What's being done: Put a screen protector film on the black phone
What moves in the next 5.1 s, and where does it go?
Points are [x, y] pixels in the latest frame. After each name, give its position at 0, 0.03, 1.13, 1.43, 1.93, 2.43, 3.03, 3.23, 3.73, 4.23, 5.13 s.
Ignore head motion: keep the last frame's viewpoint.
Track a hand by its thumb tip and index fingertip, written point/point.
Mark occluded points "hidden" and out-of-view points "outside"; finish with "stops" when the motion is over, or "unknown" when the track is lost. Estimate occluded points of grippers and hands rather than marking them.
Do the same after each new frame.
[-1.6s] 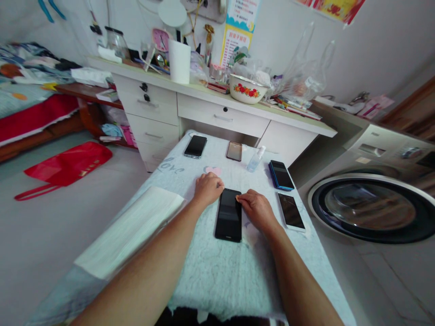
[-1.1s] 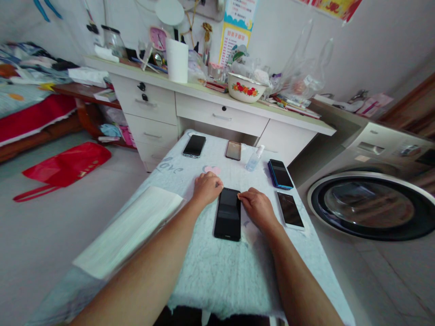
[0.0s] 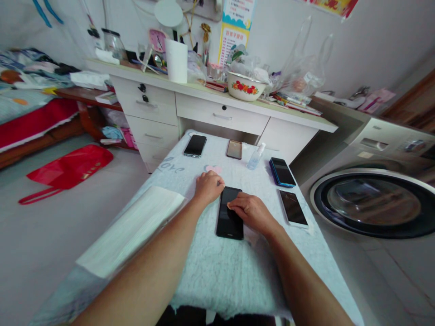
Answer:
small orange wiping pad: [229, 206] [229, 206] [232, 201] [236, 197] [240, 195] [231, 208] [230, 207] [230, 206] [238, 196] stops
right hand: [232, 206]/[229, 211] [232, 206]/[229, 211] [234, 202]/[230, 202] [238, 197]/[234, 198] [242, 195]/[239, 195] [233, 209]/[230, 212] [232, 208]/[228, 210] [232, 206]/[229, 207] [240, 196]/[236, 196] [239, 201]/[235, 202] [240, 199]/[235, 200]

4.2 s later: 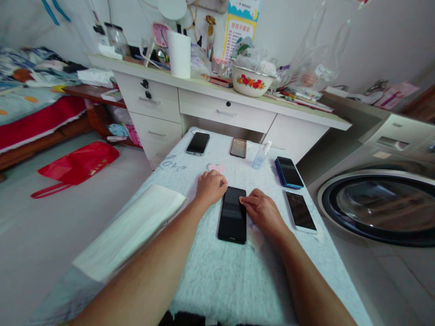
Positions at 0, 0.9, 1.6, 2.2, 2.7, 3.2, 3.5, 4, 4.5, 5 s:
small orange wiping pad: [241, 200] [242, 200] [244, 199] [233, 213] [234, 213] [239, 202] [242, 197] [244, 200] [243, 207] [240, 216]
right hand: [243, 202]/[239, 203] [244, 200]/[239, 201] [247, 200]/[241, 201] [237, 214]/[233, 218] [238, 214]/[232, 218] [242, 203]/[236, 204] [245, 198]/[240, 199] [248, 201]/[243, 202] [247, 207]/[243, 211] [244, 216]/[240, 223]

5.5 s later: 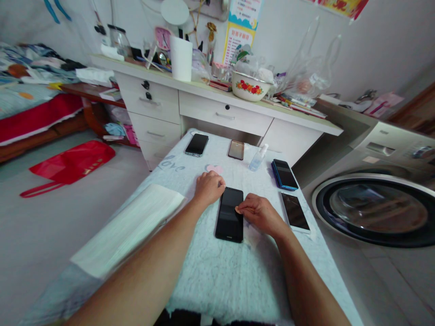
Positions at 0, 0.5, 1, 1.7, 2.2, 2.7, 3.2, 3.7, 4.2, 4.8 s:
small orange wiping pad: [237, 210] [241, 198] [245, 202] [241, 208] [239, 216] [239, 207] [240, 200] [240, 199] [240, 202] [236, 209]
right hand: [240, 210]/[236, 213] [244, 200]/[240, 201] [247, 203]/[243, 206] [244, 208]/[240, 211] [240, 217]/[238, 220] [242, 207]/[238, 208] [242, 201]/[238, 202] [242, 199]/[238, 200] [243, 202]/[239, 204] [238, 210]/[235, 212]

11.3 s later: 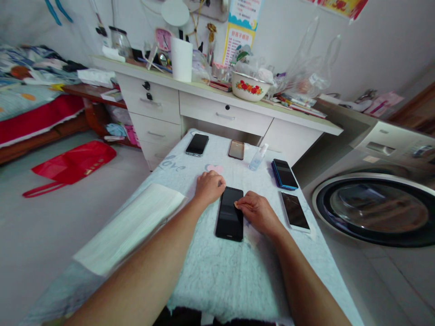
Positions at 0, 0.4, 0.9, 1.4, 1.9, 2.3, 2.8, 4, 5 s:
small orange wiping pad: [237, 205] [235, 212] [236, 203] [237, 202] [237, 198] [237, 192] [239, 198] [241, 200] [233, 207]
right hand: [239, 206]/[235, 208] [238, 213]/[235, 216] [239, 203]/[236, 205] [238, 202]/[237, 203] [238, 198]/[236, 199] [240, 192]/[237, 192] [240, 198]/[239, 199] [243, 200]/[243, 201] [236, 208]/[231, 212]

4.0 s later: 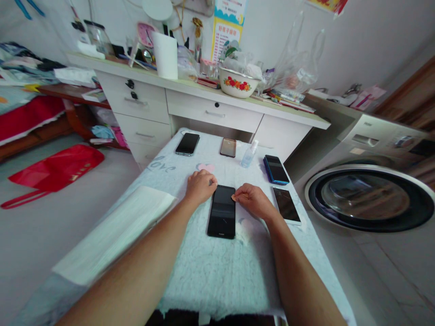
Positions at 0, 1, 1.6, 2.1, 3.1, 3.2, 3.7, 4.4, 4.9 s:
black phone: [222, 212] [222, 212] [222, 212] [222, 212] [222, 212] [222, 212] [223, 208] [226, 190] [227, 187]
small orange wiping pad: [233, 197] [224, 205] [220, 206] [214, 211] [213, 221] [214, 222] [215, 218] [219, 199] [218, 197]
right hand: [235, 198]/[234, 198] [227, 206]/[223, 211] [223, 206]/[218, 210] [217, 213]/[211, 217] [218, 229]/[212, 229] [221, 234]/[213, 229] [224, 233]/[215, 224] [225, 209]/[218, 204] [221, 198]/[217, 203]

